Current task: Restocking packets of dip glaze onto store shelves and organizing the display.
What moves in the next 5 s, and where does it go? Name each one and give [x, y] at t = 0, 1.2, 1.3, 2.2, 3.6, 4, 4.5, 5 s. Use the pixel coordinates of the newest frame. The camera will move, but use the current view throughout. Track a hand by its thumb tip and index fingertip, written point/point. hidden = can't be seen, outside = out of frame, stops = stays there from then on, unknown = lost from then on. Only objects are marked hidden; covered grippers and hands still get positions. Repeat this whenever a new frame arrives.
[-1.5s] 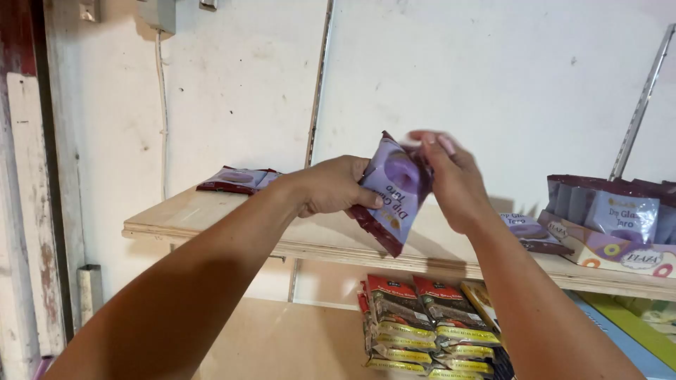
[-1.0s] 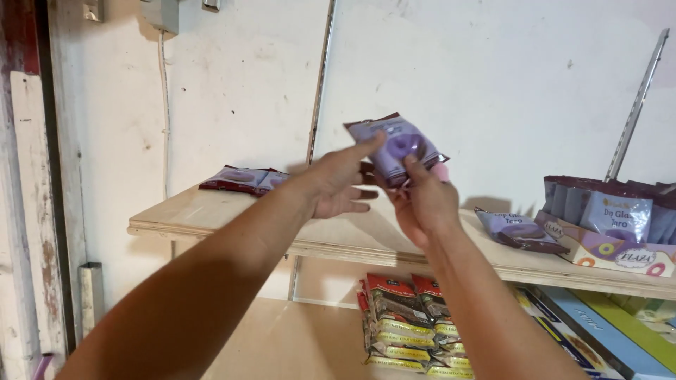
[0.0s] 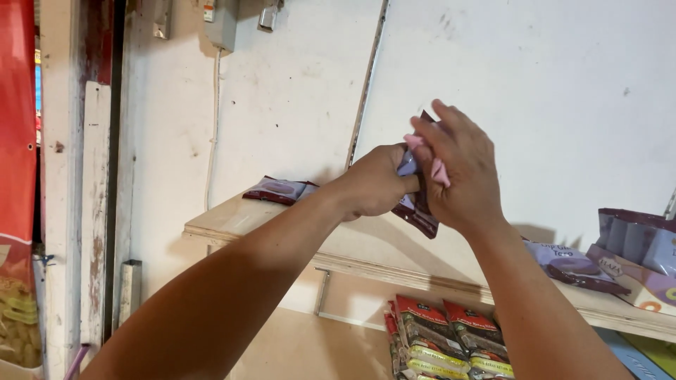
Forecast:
purple taro dip glaze packet: [416, 185] [309, 180] [311, 178] [287, 180] stops
purple taro dip glaze packet: [570, 265] [570, 265] [570, 265] [519, 245] [495, 189] [450, 185] [463, 202] [461, 201]
pink cleaning cloth: [432, 163] [394, 224] [396, 223] hidden [528, 196] [511, 176] [505, 173] [492, 144]
left hand: [423, 181]/[427, 172] [321, 183]/[308, 170] [314, 180]/[306, 169] [408, 213]/[393, 208] [483, 154]/[470, 178] [426, 147]/[414, 175] [449, 162]/[462, 144] [440, 170]/[489, 204]
right hand: [418, 145]/[416, 121] [372, 224]/[376, 224] [373, 225]/[377, 223] [530, 259]/[541, 265] [542, 137]/[467, 158] [474, 171]/[476, 190] [505, 160]/[496, 168] [493, 153]/[492, 166]

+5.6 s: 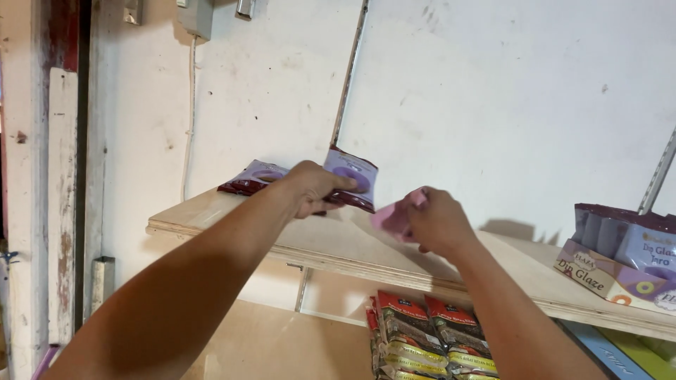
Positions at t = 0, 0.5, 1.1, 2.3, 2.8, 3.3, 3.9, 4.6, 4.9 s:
purple taro dip glaze packet: [351, 178] [310, 181] stops
Plaza display box of taro packets: [628, 259] [628, 259] [628, 259] [639, 259] [624, 253] [506, 237] [335, 207] [306, 198] [287, 194]
pink cleaning cloth: [396, 216] [388, 221] [384, 219] outside [673, 309] [579, 308] [413, 275] [394, 278] [391, 277]
left hand: [356, 184]/[350, 186] [292, 191]/[282, 159] [338, 199]/[317, 171] [630, 308]/[546, 217] [604, 305]/[557, 253] [467, 277]/[442, 230] [288, 242]/[289, 200] [220, 149]/[243, 172] [242, 167]/[255, 192]
right hand: [408, 205]/[404, 209] [390, 221]/[391, 225] [377, 220]/[385, 226] outside outside/[668, 292] [560, 275]/[556, 259] [392, 257]/[394, 220] [345, 252]/[349, 224] [322, 245]/[331, 217]

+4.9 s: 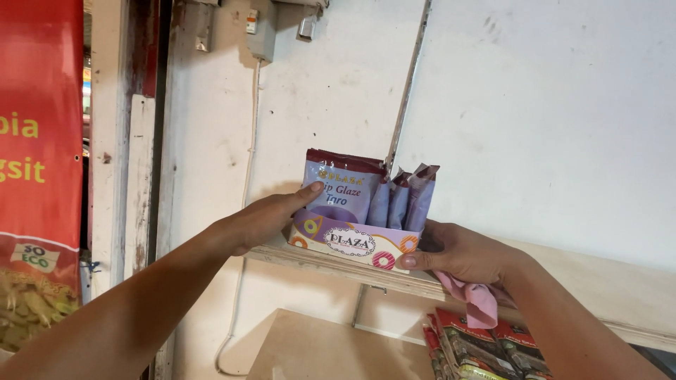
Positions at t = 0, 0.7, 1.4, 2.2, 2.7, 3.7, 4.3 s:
Plaza display box of taro packets: [364, 211] [336, 207] [336, 205] [336, 200] [336, 201] [335, 195] [335, 195]
pink cleaning cloth: [472, 298] [457, 283] [456, 281] [455, 279] [456, 281] [441, 242] [540, 268]
left hand: [324, 186]/[328, 207] [315, 188]/[317, 205] [316, 199]/[319, 194] [305, 229]/[303, 189] [305, 240]/[315, 207] [429, 229]/[413, 210] [442, 250]/[427, 244]
right hand: [402, 262]/[402, 233] [375, 254]/[380, 220] [373, 250]/[374, 216] [374, 249]/[379, 214] [377, 254]/[378, 223] [438, 254]/[425, 241] [528, 262]/[490, 250]

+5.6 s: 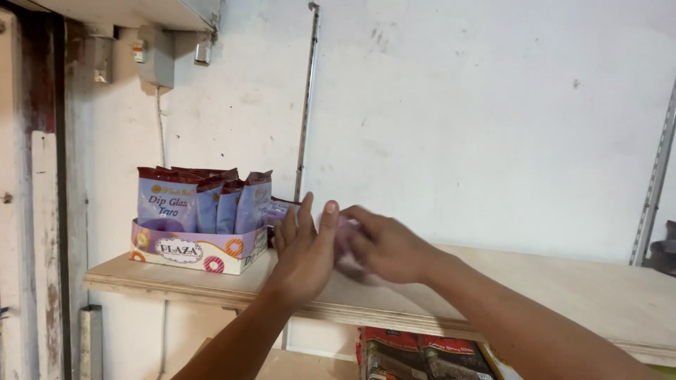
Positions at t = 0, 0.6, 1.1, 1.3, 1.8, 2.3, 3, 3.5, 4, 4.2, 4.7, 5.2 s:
pink cleaning cloth: [348, 242] [410, 237] [443, 234] [460, 236] [508, 240] [509, 237] [383, 234] [368, 218] [368, 275] [391, 242] hidden hidden
left hand: [334, 208]/[308, 197] [333, 211]/[313, 205] [334, 228]/[325, 229] [334, 224]/[324, 237] [334, 215]/[314, 210] [328, 215]/[324, 216] [307, 220]/[300, 198] [311, 218]/[291, 195] [319, 218]/[298, 198] [319, 217]/[298, 197] [309, 219]/[299, 196] [311, 215]/[290, 188]
right hand: [349, 230]/[347, 232] [380, 207]/[378, 197] [469, 252]/[474, 256] [517, 263]/[519, 269] [433, 215]/[439, 220] [497, 246]/[504, 263] [365, 189]/[364, 188] [372, 152]/[367, 152] [362, 264]/[371, 251] [403, 251]/[396, 246] [323, 231]/[315, 223] [332, 268]/[328, 278]

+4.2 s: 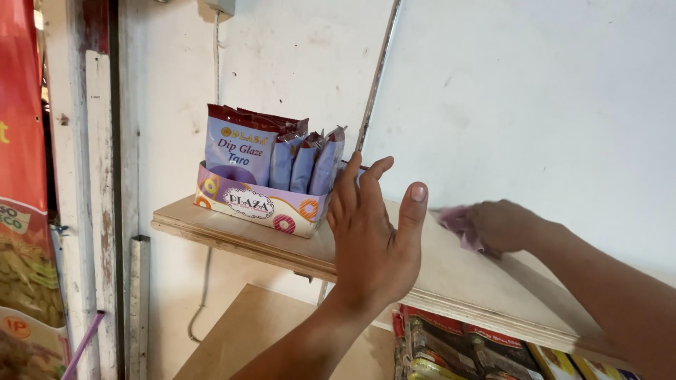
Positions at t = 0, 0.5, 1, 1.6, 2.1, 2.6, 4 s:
pink cleaning cloth: [459, 225] hidden hidden outside [598, 319] outside outside
left hand: [419, 192]/[384, 163] [412, 193]/[388, 163] [415, 189]/[383, 151] [542, 252]/[484, 229] [543, 243]/[479, 221] [530, 244]/[460, 226] outside
right hand: [467, 235]/[456, 228] [381, 202]/[370, 192] [405, 247]/[392, 256] outside [591, 323]/[535, 299] outside outside

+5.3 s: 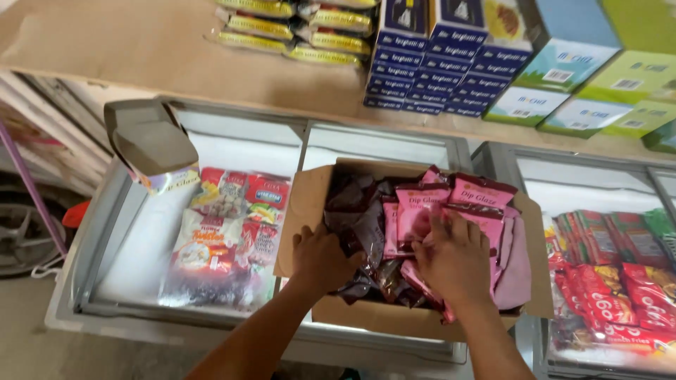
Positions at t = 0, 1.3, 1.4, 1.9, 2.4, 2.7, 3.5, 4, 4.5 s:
pink cleaning cloth: hidden hidden [423, 211] [378, 217] [363, 218] stops
pink strawberry dip glaze packet: hidden [458, 292] [458, 292] [478, 281] [476, 283] [488, 256] [416, 246] [417, 252] [410, 278]
pink strawberry dip glaze packet: [478, 226] [478, 226] [478, 226] [478, 226] [478, 226] [478, 226] [493, 232] [502, 232] [436, 241]
left hand: [357, 259]/[332, 248] [367, 252]/[347, 233] [396, 248]/[370, 203] [360, 220]/[361, 211] [462, 280]/[439, 247] [486, 286]/[468, 245] [418, 255]/[422, 251] [406, 226]/[414, 235] [421, 233]/[424, 219]
right hand: [421, 243]/[429, 218] [471, 222]/[471, 197] [427, 227]/[438, 197] [513, 244]/[527, 236] [468, 265]/[496, 257] [494, 239]/[513, 255] [456, 260]/[467, 220] [499, 245]/[492, 210] [460, 264]/[481, 257]

